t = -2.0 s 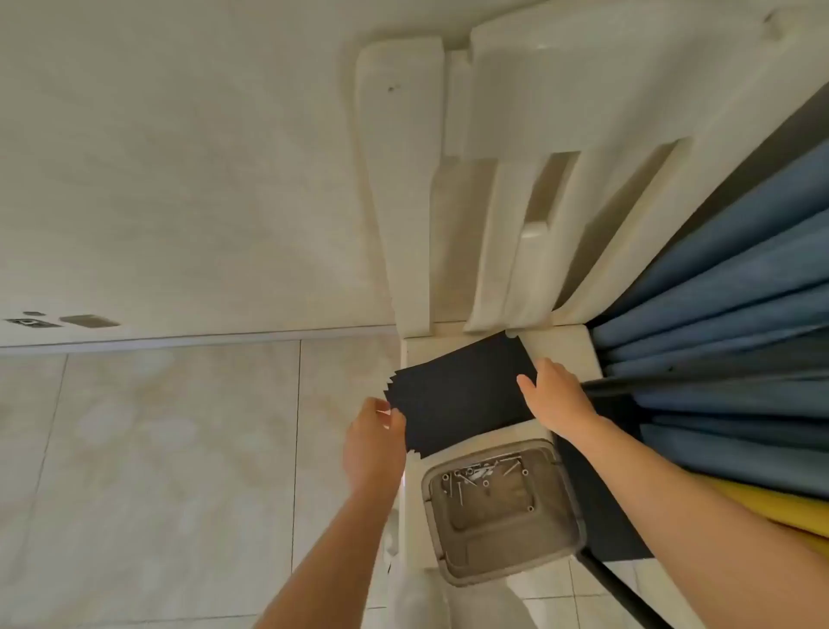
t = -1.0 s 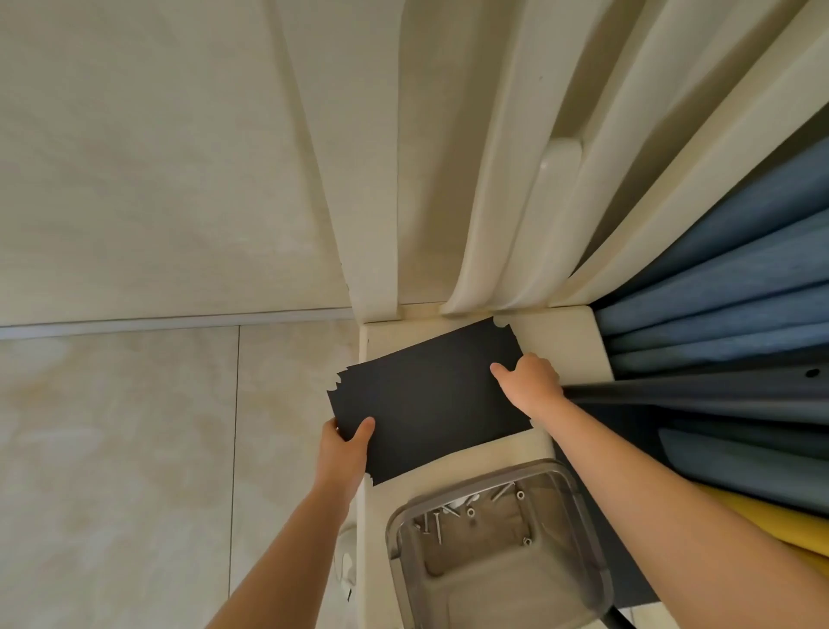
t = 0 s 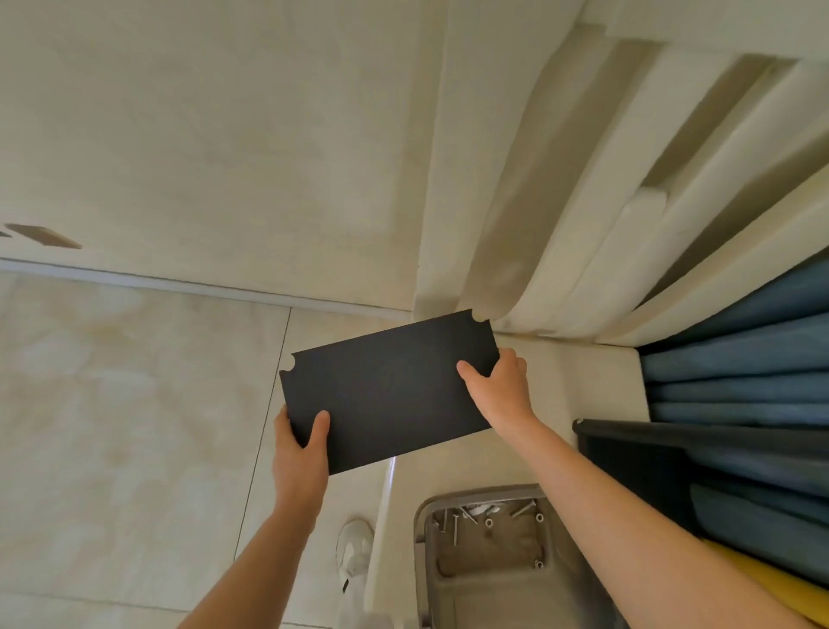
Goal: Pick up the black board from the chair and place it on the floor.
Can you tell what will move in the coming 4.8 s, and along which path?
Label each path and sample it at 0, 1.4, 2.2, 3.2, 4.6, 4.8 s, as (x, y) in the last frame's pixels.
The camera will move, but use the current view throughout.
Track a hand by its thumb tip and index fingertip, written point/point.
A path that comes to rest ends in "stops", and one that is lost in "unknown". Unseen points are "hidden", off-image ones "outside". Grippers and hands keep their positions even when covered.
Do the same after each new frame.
stack of black boards: (391, 392) hidden outside outside outside outside
right hand: (460, 360)/(489, 354) outside outside outside outside outside

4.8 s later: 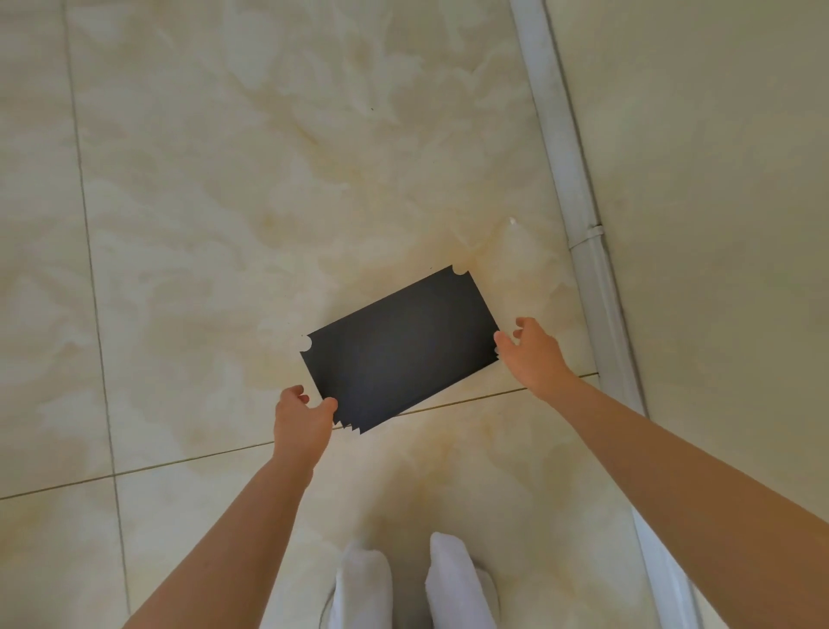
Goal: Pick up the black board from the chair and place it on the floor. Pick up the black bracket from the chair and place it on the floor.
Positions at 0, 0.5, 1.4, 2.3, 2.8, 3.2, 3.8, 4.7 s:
left hand: (329, 397)/(300, 387) (280, 482)/(254, 425) unknown
right hand: (497, 330)/(518, 317) (676, 440)/(664, 382) unknown

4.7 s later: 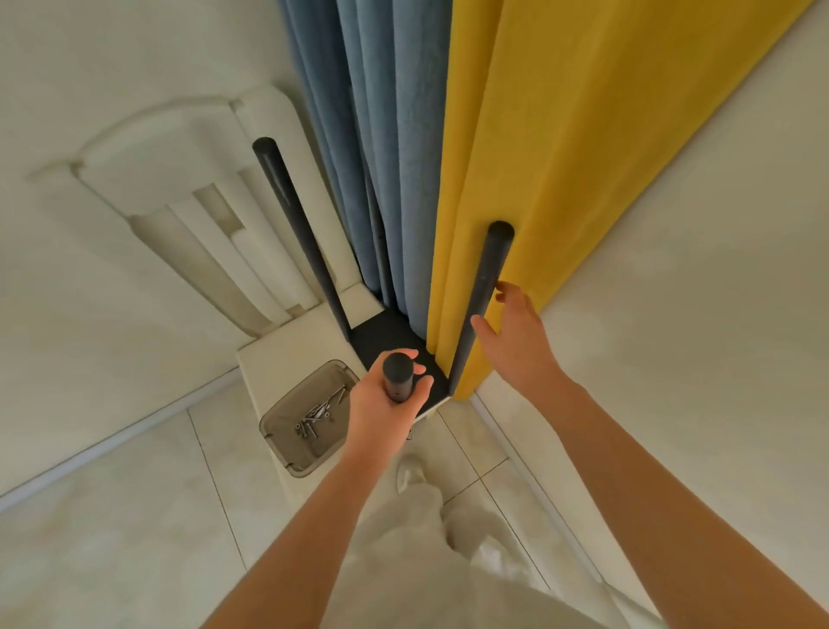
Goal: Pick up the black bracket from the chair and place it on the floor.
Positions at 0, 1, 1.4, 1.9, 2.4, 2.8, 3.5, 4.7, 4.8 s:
black four-legged bracket: (395, 348) (403, 369) (437, 405) (455, 421) (378, 549) outside outside outside outside
left hand: (424, 380)/(418, 364) (374, 292)/(371, 304) (335, 270)/(340, 282) (240, 316)/(269, 373) unknown
right hand: (475, 312)/(495, 285) (445, 280)/(447, 266) (435, 257)/(439, 220) (429, 214)/(410, 131) outside unknown

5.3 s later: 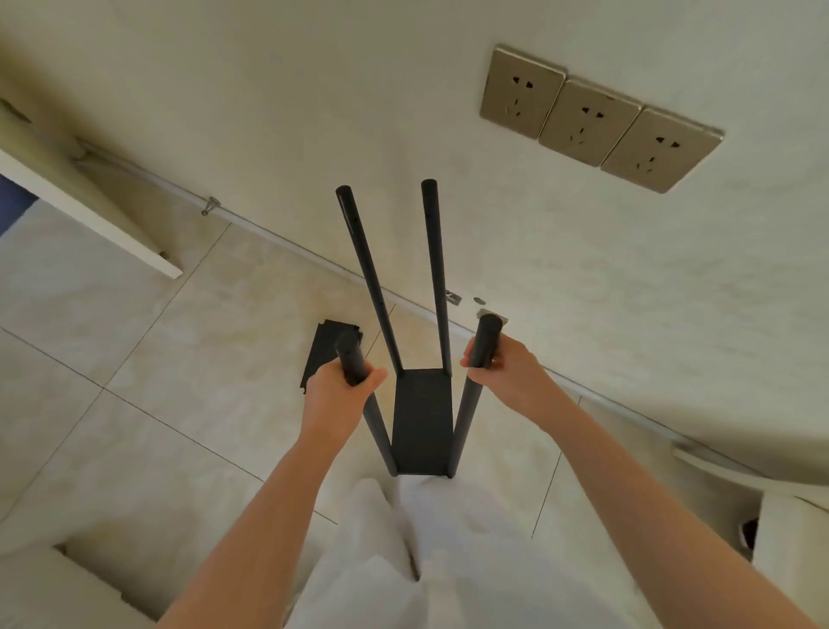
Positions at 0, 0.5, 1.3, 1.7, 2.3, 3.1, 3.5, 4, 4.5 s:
black four-legged bracket: (422, 420) (411, 417) (417, 390) (415, 393) (416, 394) (418, 388) (427, 381) stops
left hand: (382, 369)/(374, 376) (367, 360)/(359, 373) (388, 380)/(387, 374) (388, 389)/(389, 382) (384, 431)/(385, 419) (378, 429)/(380, 419) (369, 419)/(372, 408) (407, 442)/(411, 434) (531, 598)/(537, 587)
right hand: (470, 368)/(468, 355) (452, 383)/(446, 369) (455, 401)/(448, 383) (450, 411)/(446, 393) (442, 444)/(444, 427) (443, 448)/(443, 433) (463, 474)/(460, 459) (499, 585)/(495, 562) outside

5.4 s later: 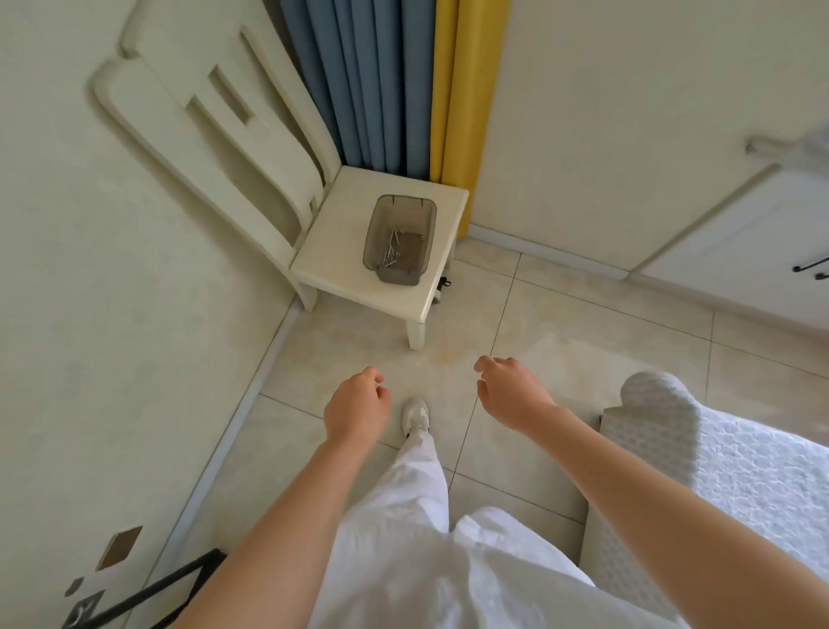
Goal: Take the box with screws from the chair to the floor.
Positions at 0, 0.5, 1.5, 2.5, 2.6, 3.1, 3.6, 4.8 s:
translucent box with screws: (399, 239) (399, 239) (399, 239) (399, 233) (395, 230) (378, 243) (413, 376) outside
left hand: (373, 384)/(375, 375) (369, 261)/(370, 261) (394, 270)/(385, 283) (389, 271)/(382, 276) (384, 268)/(379, 272) (382, 307)/(373, 299) (446, 463)/(435, 467) outside
right hand: (487, 375)/(482, 370) (463, 228)/(457, 227) (430, 194)/(425, 193) (404, 198)/(401, 200) (398, 193)/(396, 195) (362, 192)/(360, 193) (364, 311)/(363, 312) outside

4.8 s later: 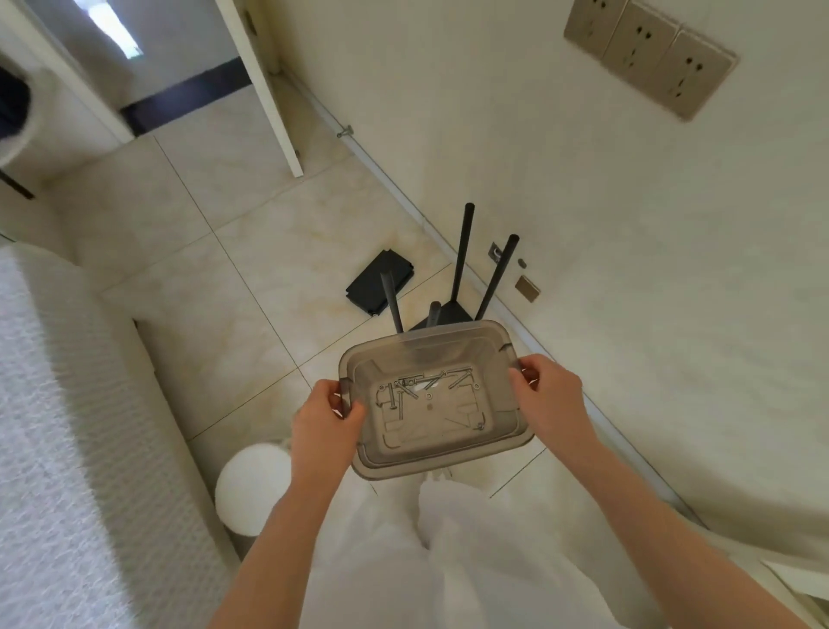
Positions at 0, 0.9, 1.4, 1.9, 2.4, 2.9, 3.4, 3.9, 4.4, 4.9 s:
translucent box with screws: (437, 398) (477, 296) (491, 386) (476, 418) (475, 413) (473, 407) (472, 409) (473, 407) (471, 404) (451, 401)
left hand: (355, 397)/(349, 391) (438, 250)/(432, 246) (457, 345)/(450, 341) (454, 390)/(448, 387) (455, 403)/(450, 404) (451, 403)/(448, 406) (460, 387)/(455, 382) (456, 389)/(458, 393) (453, 391)/(457, 387) (412, 364)/(418, 367)
right hand: (512, 368)/(511, 368) (553, 336)/(559, 331) (555, 427)/(569, 423) (512, 450)/(526, 448) (511, 433)/(519, 424) (509, 418)/(515, 407) (482, 429)/(501, 438) (473, 427)/(490, 430) (477, 427)/(495, 433) (450, 387)/(459, 377)

